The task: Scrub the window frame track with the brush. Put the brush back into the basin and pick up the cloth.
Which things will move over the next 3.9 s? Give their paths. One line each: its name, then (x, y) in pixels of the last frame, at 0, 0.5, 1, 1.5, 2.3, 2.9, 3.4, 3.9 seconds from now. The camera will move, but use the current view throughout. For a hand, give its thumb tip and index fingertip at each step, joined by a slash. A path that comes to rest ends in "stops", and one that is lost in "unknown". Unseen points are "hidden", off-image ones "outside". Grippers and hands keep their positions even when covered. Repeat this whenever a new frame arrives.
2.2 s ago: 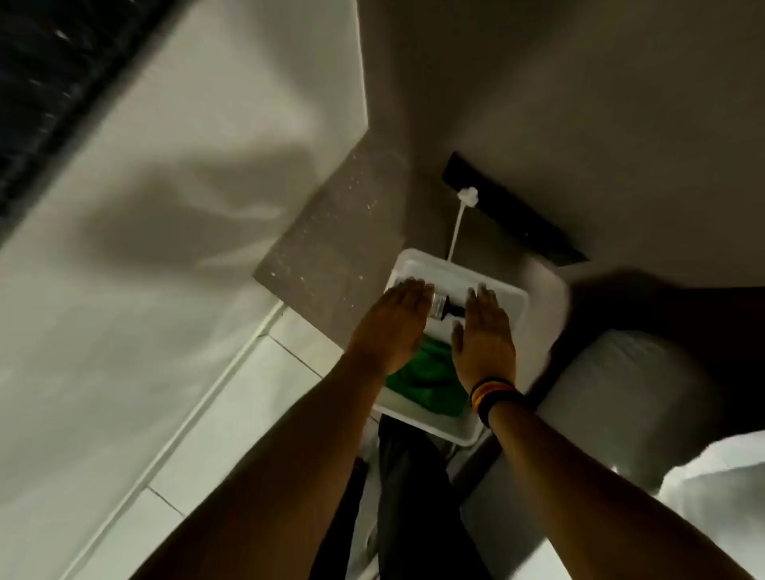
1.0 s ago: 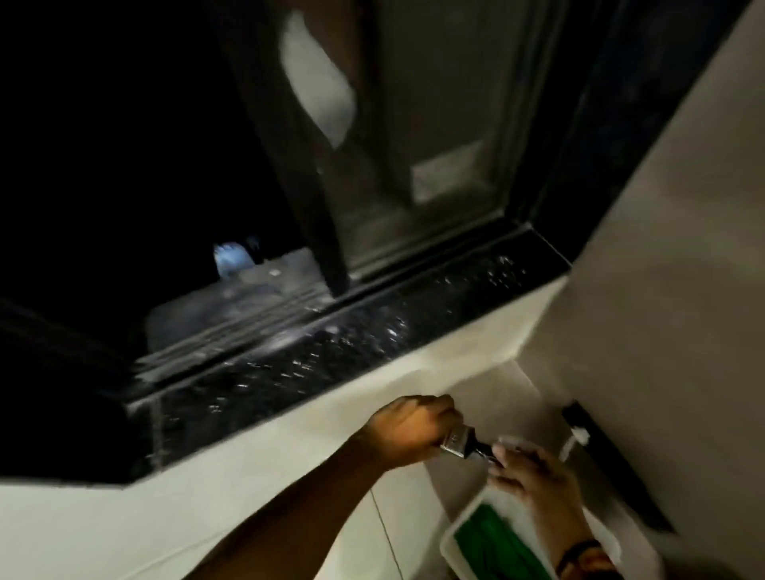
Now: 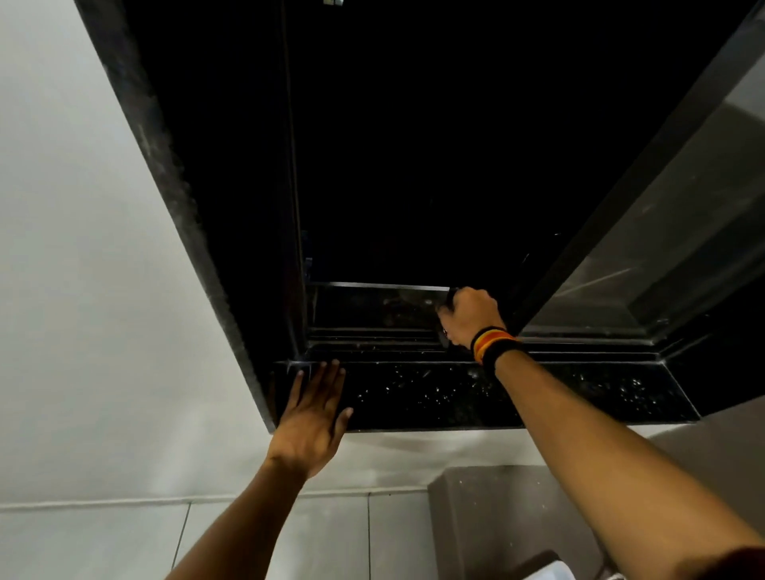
black-handled paintbrush: (445, 328) (394, 316) (369, 318) (372, 312) (359, 317) (473, 377) (462, 388) (462, 388)
left hand: (348, 409)/(339, 370) (341, 404)/(330, 369) (338, 403)/(320, 371) (339, 402)/(321, 368) (340, 403)/(324, 368) (446, 379)/(438, 378) (566, 458)/(596, 421) outside
right hand: (440, 303)/(450, 321) (389, 302)/(396, 324) (368, 293)/(371, 318) (376, 282)/(378, 300) (361, 298)/(356, 315) (510, 384)/(503, 387) (600, 471)/(641, 441) outside

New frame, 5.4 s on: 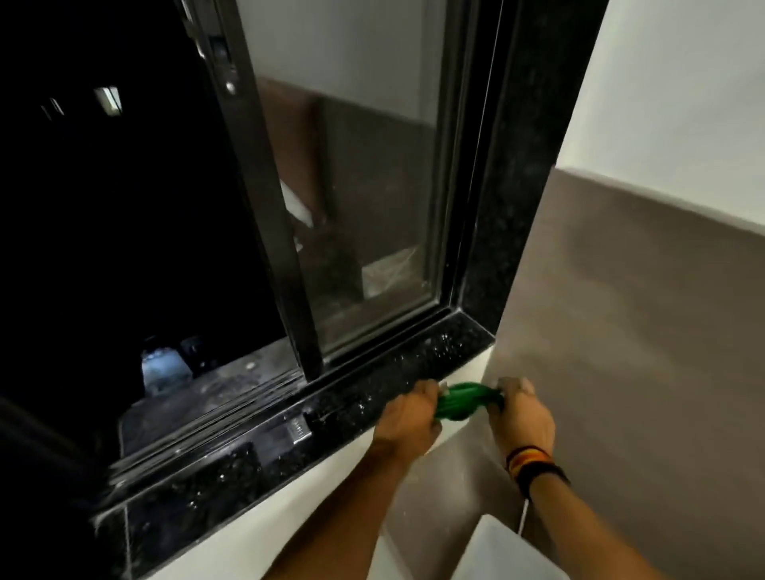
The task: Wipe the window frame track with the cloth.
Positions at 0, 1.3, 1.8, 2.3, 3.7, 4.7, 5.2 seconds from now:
black-handled paintbrush: (298, 428) (305, 428) (286, 446) (222, 480) (161, 539) (312, 406) (351, 400)
green cloth: (465, 399) (453, 342) (420, 364) (330, 412) (299, 413) hidden hidden
left hand: (437, 421)/(433, 394) (317, 430)/(305, 403) (287, 456)/(276, 441) (224, 494)/(215, 471) (153, 559)/(138, 541) (312, 421)/(298, 393) (304, 415)/(301, 403)
right hand: (491, 403)/(496, 391) (432, 340)/(452, 323) (407, 365)/(415, 343) (333, 393)/(334, 378) (297, 385)/(296, 373) unknown

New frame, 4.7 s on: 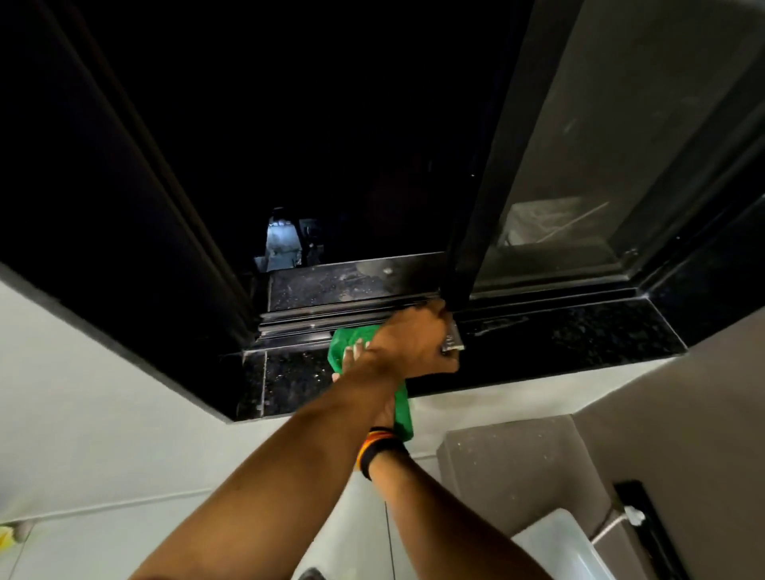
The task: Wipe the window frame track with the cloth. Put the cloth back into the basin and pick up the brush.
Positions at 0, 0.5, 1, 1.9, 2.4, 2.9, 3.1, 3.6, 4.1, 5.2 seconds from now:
black-handled paintbrush: (451, 340) (484, 348) (484, 348) (484, 348) (484, 348) (484, 348) (484, 348) (484, 348) (484, 348) (520, 362)
green cloth: hidden hidden (360, 382) (293, 399) (295, 406) (309, 426) (328, 440) (540, 563) outside outside
left hand: (454, 358)/(444, 322) (443, 347)/(439, 331) (383, 374)/(369, 340) (301, 385)/(261, 371) (299, 386)/(255, 377) (267, 415)/(255, 398) (297, 417)/(277, 404) (508, 518)/(493, 501) outside/(520, 574) (510, 378)/(507, 344)

